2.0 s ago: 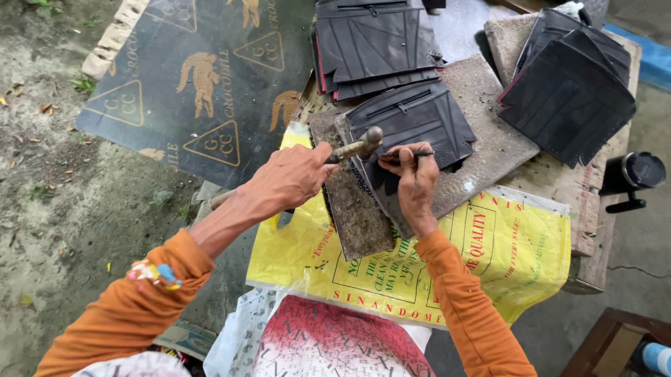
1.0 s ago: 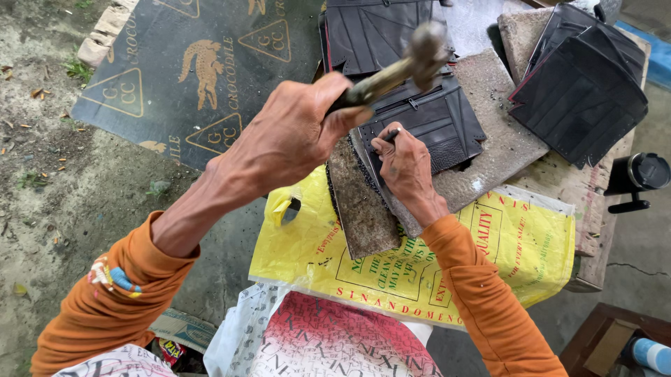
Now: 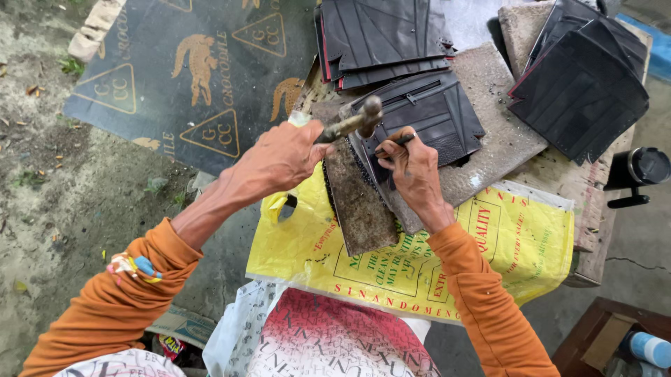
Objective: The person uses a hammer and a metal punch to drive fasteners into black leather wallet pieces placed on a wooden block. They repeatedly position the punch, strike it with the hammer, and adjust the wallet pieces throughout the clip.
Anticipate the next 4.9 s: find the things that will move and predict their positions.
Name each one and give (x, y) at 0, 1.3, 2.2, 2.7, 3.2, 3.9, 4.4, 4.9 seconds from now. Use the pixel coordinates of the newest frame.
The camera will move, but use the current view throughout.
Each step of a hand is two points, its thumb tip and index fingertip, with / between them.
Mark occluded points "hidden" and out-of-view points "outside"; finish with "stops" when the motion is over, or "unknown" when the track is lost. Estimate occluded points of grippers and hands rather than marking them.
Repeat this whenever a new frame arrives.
ball-peen hammer with wooden handle: (325, 135) (339, 135) (334, 134) (349, 140) (338, 120) (366, 102) (347, 90) (340, 77)
thin metal punch: (396, 143) (392, 139) (397, 146) (389, 146) (471, 182) (475, 169) (465, 162) (403, 142)
black leather wallet piece with zipper: (419, 124) (419, 124) (419, 124) (419, 124) (419, 124) (426, 129) (416, 113) (414, 103)
left hand: (334, 147)/(311, 143) (344, 142)/(318, 135) (340, 150)/(313, 147) (361, 153)/(336, 145) (351, 136)/(331, 130) (370, 131)/(371, 112) (358, 113)/(355, 94) (350, 100)/(345, 85)
right hand: (388, 142)/(387, 147) (385, 145)/(381, 140) (386, 144)/(389, 151) (379, 143)/(385, 153) (474, 171)/(463, 174) (479, 162)/(470, 162) (469, 152)/(463, 153) (399, 134)/(396, 143)

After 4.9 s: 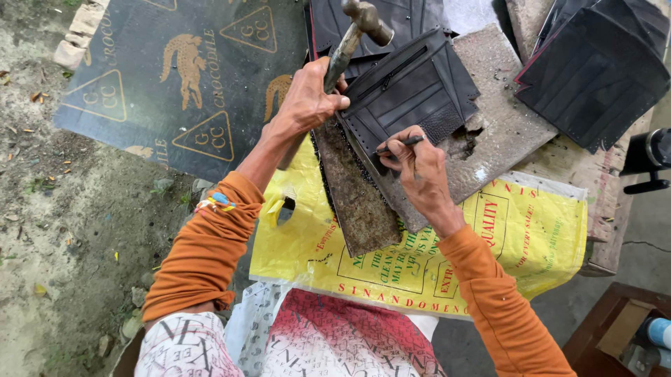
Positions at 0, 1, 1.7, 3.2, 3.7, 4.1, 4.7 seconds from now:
ball-peen hammer with wooden handle: (331, 75) (358, 139) (366, 133) (360, 115) (371, 98) (322, 145) (325, 130)
black leather wallet piece with zipper: (410, 102) (419, 124) stops
left hand: (343, 99)/(337, 84) (371, 152)/(343, 143) (373, 154)/(353, 141) (368, 138)/(345, 136) (412, 102)/(379, 94) (330, 156)/(311, 148) (334, 146)/(306, 144)
right hand: (394, 136)/(392, 145) (382, 144)/(385, 154) (381, 143)/(385, 147) (381, 139)/(388, 152) (387, 143)/(388, 149) (393, 135)/(397, 145) (394, 144)/(394, 152)

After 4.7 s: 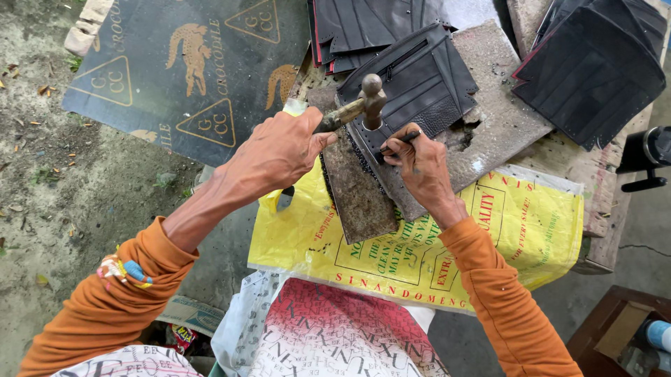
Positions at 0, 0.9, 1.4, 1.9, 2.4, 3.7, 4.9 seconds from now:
ball-peen hammer with wooden handle: (325, 123) (367, 54) (256, 131) (230, 140) stops
thin metal punch: (399, 142) (390, 140) (416, 136) (489, 82) (524, 210) (462, 163) (427, 120)
black leather wallet piece with zipper: (409, 94) (409, 94) (409, 94) (405, 102) (427, 164) (417, 159) (423, 164)
left hand: (333, 137)/(305, 136) (395, 93)/(377, 78) (272, 141)/(255, 136) (328, 149)/(331, 127) (349, 88)/(367, 63) (377, 106)/(391, 96) (409, 87)/(408, 91)
right hand: (393, 138)/(393, 146) (387, 142)/(390, 145) (415, 123)/(409, 137) (485, 69)/(487, 65) (534, 198)/(514, 208) (464, 153)/(457, 160) (437, 111)/(428, 117)

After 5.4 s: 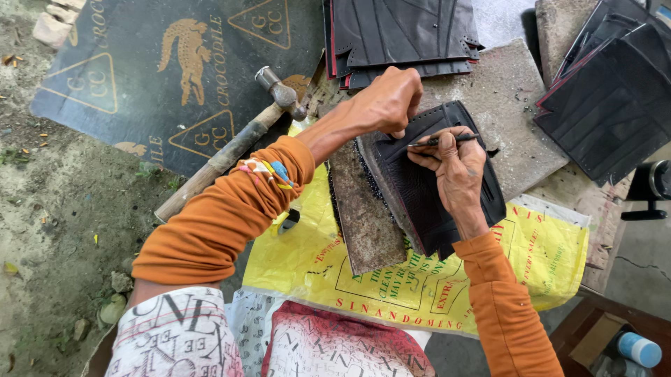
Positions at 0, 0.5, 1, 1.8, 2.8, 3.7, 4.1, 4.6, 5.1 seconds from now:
ball-peen hammer with wooden handle: (235, 147) (235, 147) (239, 148) (308, 140) (375, 135) (374, 145) (345, 138) (355, 139) (378, 117)
thin metal punch: (445, 140) (416, 146) (410, 141) (407, 139) (404, 140) (404, 139) (411, 139) (408, 140) (402, 143)
left hand: (395, 124)/(401, 117) (401, 111)/(404, 108) (307, 145)/(288, 113) (330, 156)/(312, 150) (395, 162)/(372, 145) (395, 148)/(372, 137) (356, 156)/(330, 151) (366, 157)/(340, 150) (399, 138)/(372, 132)
right hand: (449, 135)/(439, 137) (413, 140)/(408, 145) (400, 139)/(401, 145) (398, 134)/(401, 141) (397, 139)/(397, 138) (388, 141)/(395, 139) (401, 138)/(406, 145) (397, 140)/(402, 146) (388, 147)/(399, 146)

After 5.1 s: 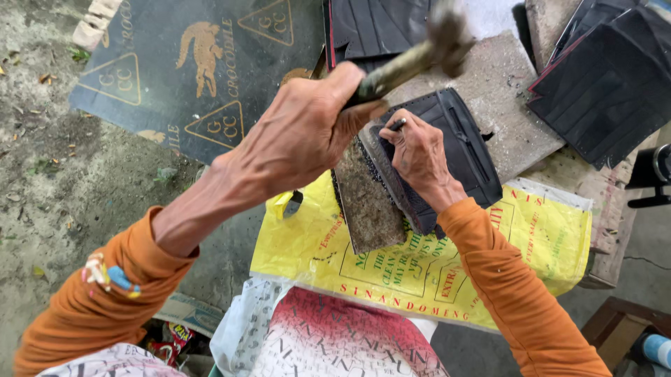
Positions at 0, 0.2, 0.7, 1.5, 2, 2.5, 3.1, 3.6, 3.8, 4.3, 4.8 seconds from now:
ball-peen hammer with wooden handle: (362, 90) (364, 76) (335, 135) (317, 114) (371, 125) (360, 46) (240, 111) (237, 125) stops
thin metal punch: (396, 126) (395, 126) (416, 122) (408, 130) (402, 132) (398, 127) (430, 120) (484, 167) (525, 197) (540, 201) (450, 146)
black leather wallet piece with zipper: (440, 162) (440, 162) (440, 162) (440, 162) (440, 162) (440, 162) (440, 162) (427, 141) (435, 141) (422, 143) (414, 136)
left hand: (380, 108)/(355, 105) (391, 101)/(371, 91) (343, 148)/(322, 142) (329, 128)/(303, 127) (381, 141)/(352, 136) (388, 77)/(367, 79) (261, 115)/(240, 115) (380, 113)/(367, 64) (382, 112)/(372, 75) (359, 102)/(362, 98) (363, 94)/(365, 92)
right hand: (382, 130)/(393, 129) (385, 129)/(391, 122) (408, 120)/(408, 126) (397, 128)/(401, 134) (391, 133)/(397, 130) (387, 129)/(395, 129) (430, 111)/(424, 120) (488, 169)/(482, 165) (534, 192)/(526, 195) (542, 190)/(530, 196) (451, 139)/(440, 144)

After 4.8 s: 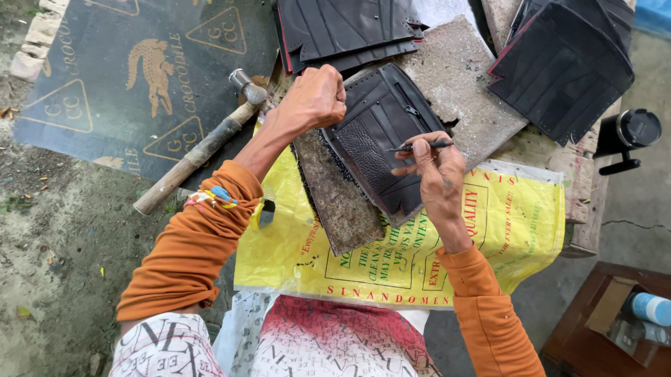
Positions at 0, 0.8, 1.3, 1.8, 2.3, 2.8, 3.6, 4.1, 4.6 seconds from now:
ball-peen hammer with wooden handle: (206, 150) (213, 152) (240, 129) (332, 126) (332, 119) (313, 134) (301, 118) (337, 60) (329, 81)
thin metal punch: (421, 146) (365, 129) (364, 130) (362, 128) (360, 125) (381, 123) (366, 131) (367, 125) (360, 128)
left hand: (334, 105)/(336, 102) (290, 110)/(275, 86) (259, 129)/(243, 130) (345, 140)/(322, 131) (343, 136)/(323, 132) (315, 145)/(298, 140) (312, 132)/(284, 135) (353, 95)/(324, 83) (346, 114)/(328, 98)
right hand: (421, 139)/(412, 145) (358, 127)/(358, 134) (354, 127)/(359, 135) (357, 126)/(355, 130) (356, 128)/(354, 125) (375, 119)/(373, 126) (356, 130)/(362, 137) (357, 126)/(360, 133) (355, 131)/(357, 129)

